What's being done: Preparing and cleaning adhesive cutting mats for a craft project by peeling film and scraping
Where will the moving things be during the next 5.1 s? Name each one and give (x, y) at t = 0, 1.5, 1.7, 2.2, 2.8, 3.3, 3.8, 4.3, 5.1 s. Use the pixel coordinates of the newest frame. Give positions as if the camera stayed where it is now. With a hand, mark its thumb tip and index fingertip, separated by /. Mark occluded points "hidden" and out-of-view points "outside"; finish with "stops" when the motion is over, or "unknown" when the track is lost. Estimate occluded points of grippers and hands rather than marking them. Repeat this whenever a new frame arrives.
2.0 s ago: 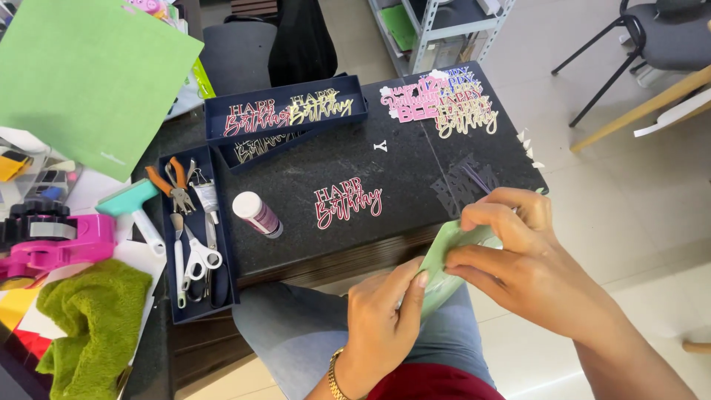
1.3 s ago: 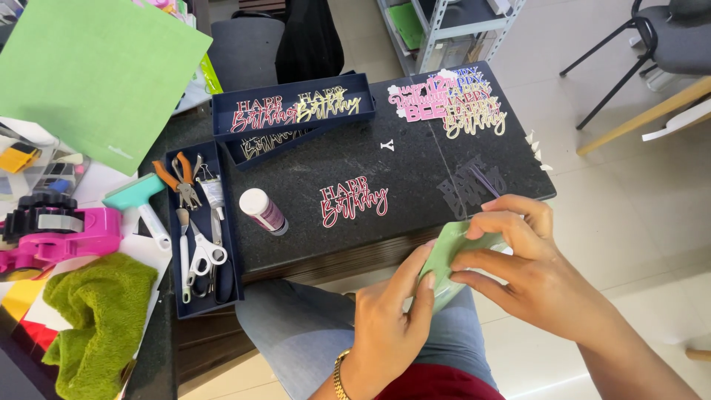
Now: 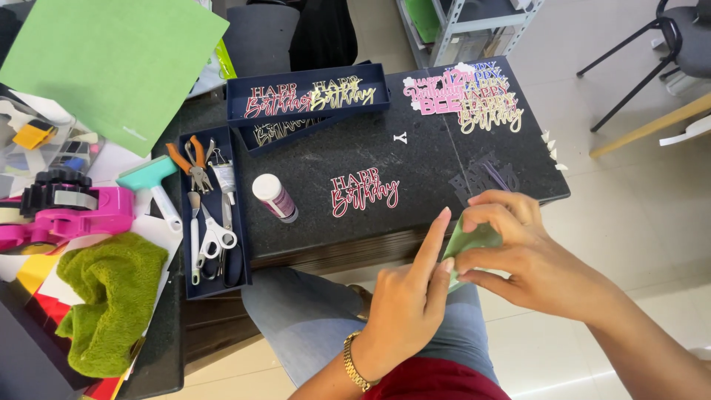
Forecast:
green cutting mat: (467, 242) (455, 230) (459, 234) (459, 229) (454, 241) (465, 231) (465, 253) (471, 259) (454, 271)
left hand: (444, 264)/(441, 215) (437, 235)/(425, 181) (439, 256)/(430, 250) (429, 256)/(425, 276) (422, 253)/(427, 250) (420, 262)/(429, 253) (431, 295)/(433, 284) (427, 285)/(437, 274) (453, 292)/(466, 273)
right hand: (459, 274)/(464, 276) (441, 273)/(447, 260) (450, 256)/(453, 254) (448, 256)/(446, 261) (470, 262)/(459, 264) (430, 283)/(441, 262) (443, 300)/(439, 298) (457, 307)/(454, 312) (475, 289)/(479, 292)

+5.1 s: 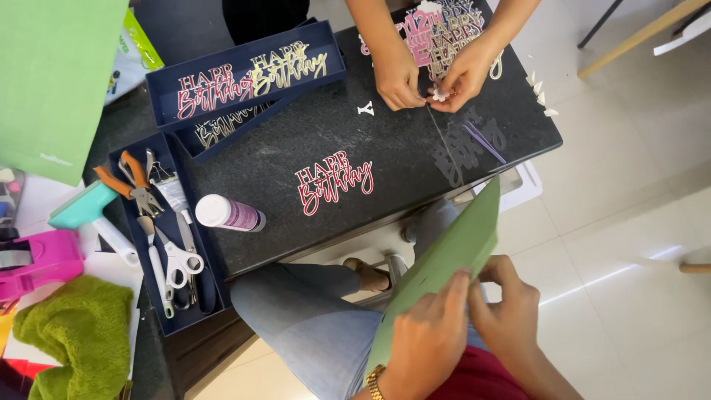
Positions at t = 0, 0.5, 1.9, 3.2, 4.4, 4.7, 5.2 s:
green cutting mat: (447, 264) (451, 255) (506, 243) (471, 253) (473, 271) (462, 257) (491, 226)
left hand: (448, 293)/(461, 271) (437, 289)/(452, 254) (415, 289)/(416, 294) (444, 300)/(462, 270) (480, 308)/(493, 284) (452, 292)/(468, 259) (443, 268)/(457, 245)
right hand: (473, 278)/(478, 280) (464, 279)/(461, 297) (447, 283)/(464, 317) (477, 302)/(466, 314) (503, 301)/(497, 288) (493, 292)/(482, 308) (489, 272)/(478, 286)

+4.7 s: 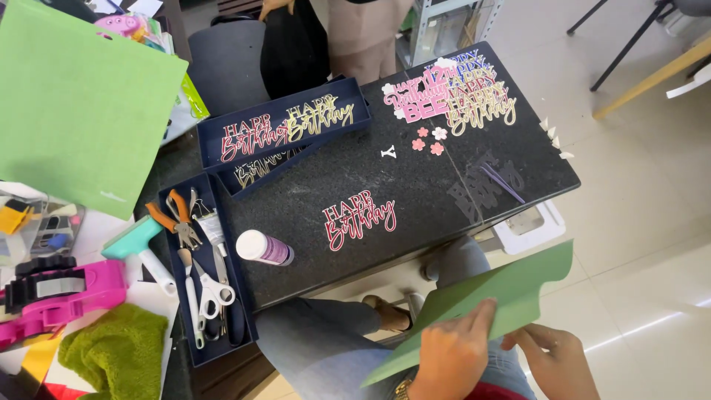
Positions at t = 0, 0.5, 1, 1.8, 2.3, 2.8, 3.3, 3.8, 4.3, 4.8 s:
green cutting mat: (483, 298) (510, 268) (566, 272) (527, 250) (560, 250) (541, 257) (541, 258) (542, 259) (539, 255) (535, 256)
clear plastic film cutout: hidden (513, 344) (517, 340) (555, 361) (567, 377) (535, 360) (551, 379) (559, 357) (545, 329) (501, 339)
left hand: (474, 334)/(489, 300) (465, 309)/(478, 287) (463, 318)/(462, 313) (467, 365)/(422, 335) (458, 348)/(424, 322) (509, 306)/(470, 299) (448, 338)/(419, 310) (450, 331)/(421, 308) (448, 330)/(419, 304) (471, 334)/(425, 301)
right hand: (516, 336)/(506, 352) (511, 314)/(501, 328) (487, 335)/(508, 323) (529, 328)/(539, 312) (535, 330)/(539, 322) (510, 325)/(524, 309) (515, 312)/(524, 307) (528, 307)/(536, 303) (527, 297)/(529, 294) (502, 301)/(505, 292)

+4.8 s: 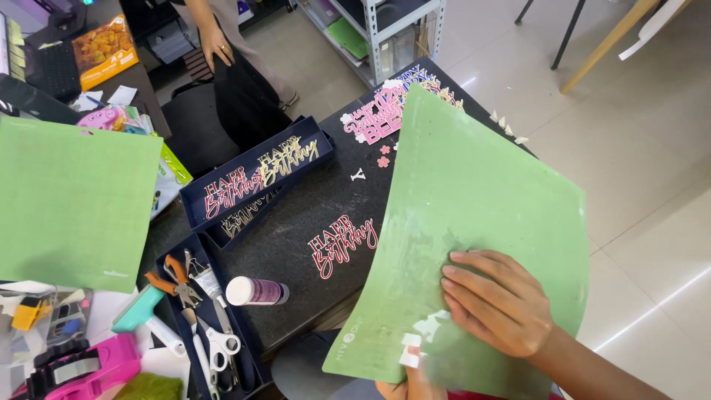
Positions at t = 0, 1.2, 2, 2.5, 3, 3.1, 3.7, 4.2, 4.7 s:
green cutting mat: (472, 244) (479, 235) (473, 241) (469, 244) (457, 281) (443, 283) (483, 286) (519, 270) (519, 273)
clear plastic film cutout: (450, 328) (478, 337) (472, 339) (487, 347) (460, 373) (457, 388) (462, 398) outside outside
left hand: (436, 330)/(392, 308) (408, 338)/(378, 332) (408, 348)/(368, 332) unknown
right hand: (445, 293)/(446, 284) (448, 296)/(446, 290) (446, 306)/(461, 288) (459, 284)/(461, 283) (450, 340)/(453, 335) (446, 351)/(447, 344) (446, 348)/(454, 338) (459, 362)/(462, 358) (468, 375)/(475, 366)

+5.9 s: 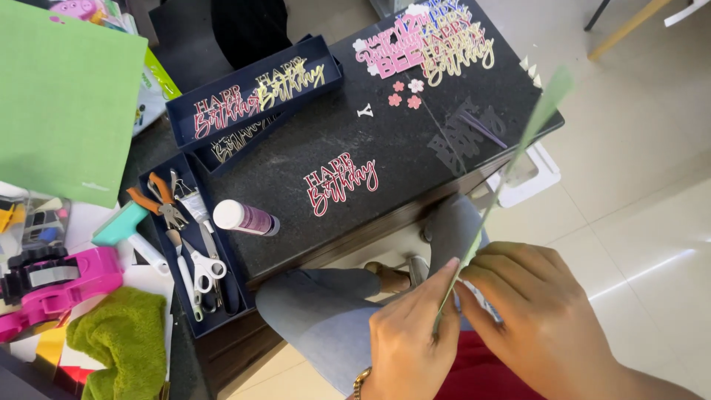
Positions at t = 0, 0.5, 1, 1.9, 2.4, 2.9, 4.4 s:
green cutting mat: (500, 194) (475, 198) (490, 194) (402, 162) (604, 211) (386, 108) (521, 149)
clear plastic film cutout: (480, 300) (467, 319) (490, 317) (450, 269) (441, 272) (433, 274) (527, 325)
left hand: (441, 294)/(453, 263) (428, 284)/(431, 251) (419, 284)/(427, 256) (414, 285)/(404, 293) (454, 302)/(448, 280) (398, 267)/(383, 303) (442, 308)/(421, 339)
right hand: (461, 279)/(467, 283) (471, 264)/(479, 282) (498, 271)/(493, 259) (459, 277)/(474, 231) (450, 301)/(444, 271) (455, 295)/(457, 256) (498, 272)/(507, 271)

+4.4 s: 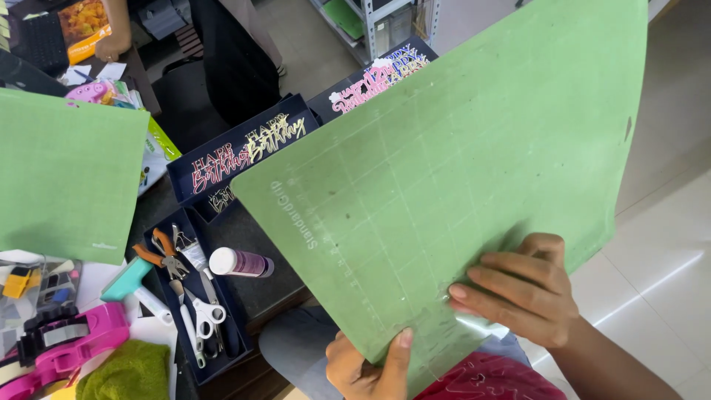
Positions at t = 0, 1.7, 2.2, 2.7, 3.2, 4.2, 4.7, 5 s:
green cutting mat: (455, 183) (50, 296) (46, 320) (42, 347) (38, 376) outside outside (221, 286)
clear plastic film cutout: (483, 339) hidden (416, 169) (436, 169) (434, 163) hidden hidden hidden
white craft spatula: (189, 322) (189, 322) (189, 322) hidden hidden hidden (112, 339) hidden
left hand: (408, 331)/(393, 362) outside unknown
right hand: (450, 293)/(454, 290) (464, 197)/(458, 176) (431, 140)/(424, 136) (464, 157)/(444, 132) (457, 152)/(465, 123) (174, 335)/(195, 310) (127, 340)/(128, 341) unknown

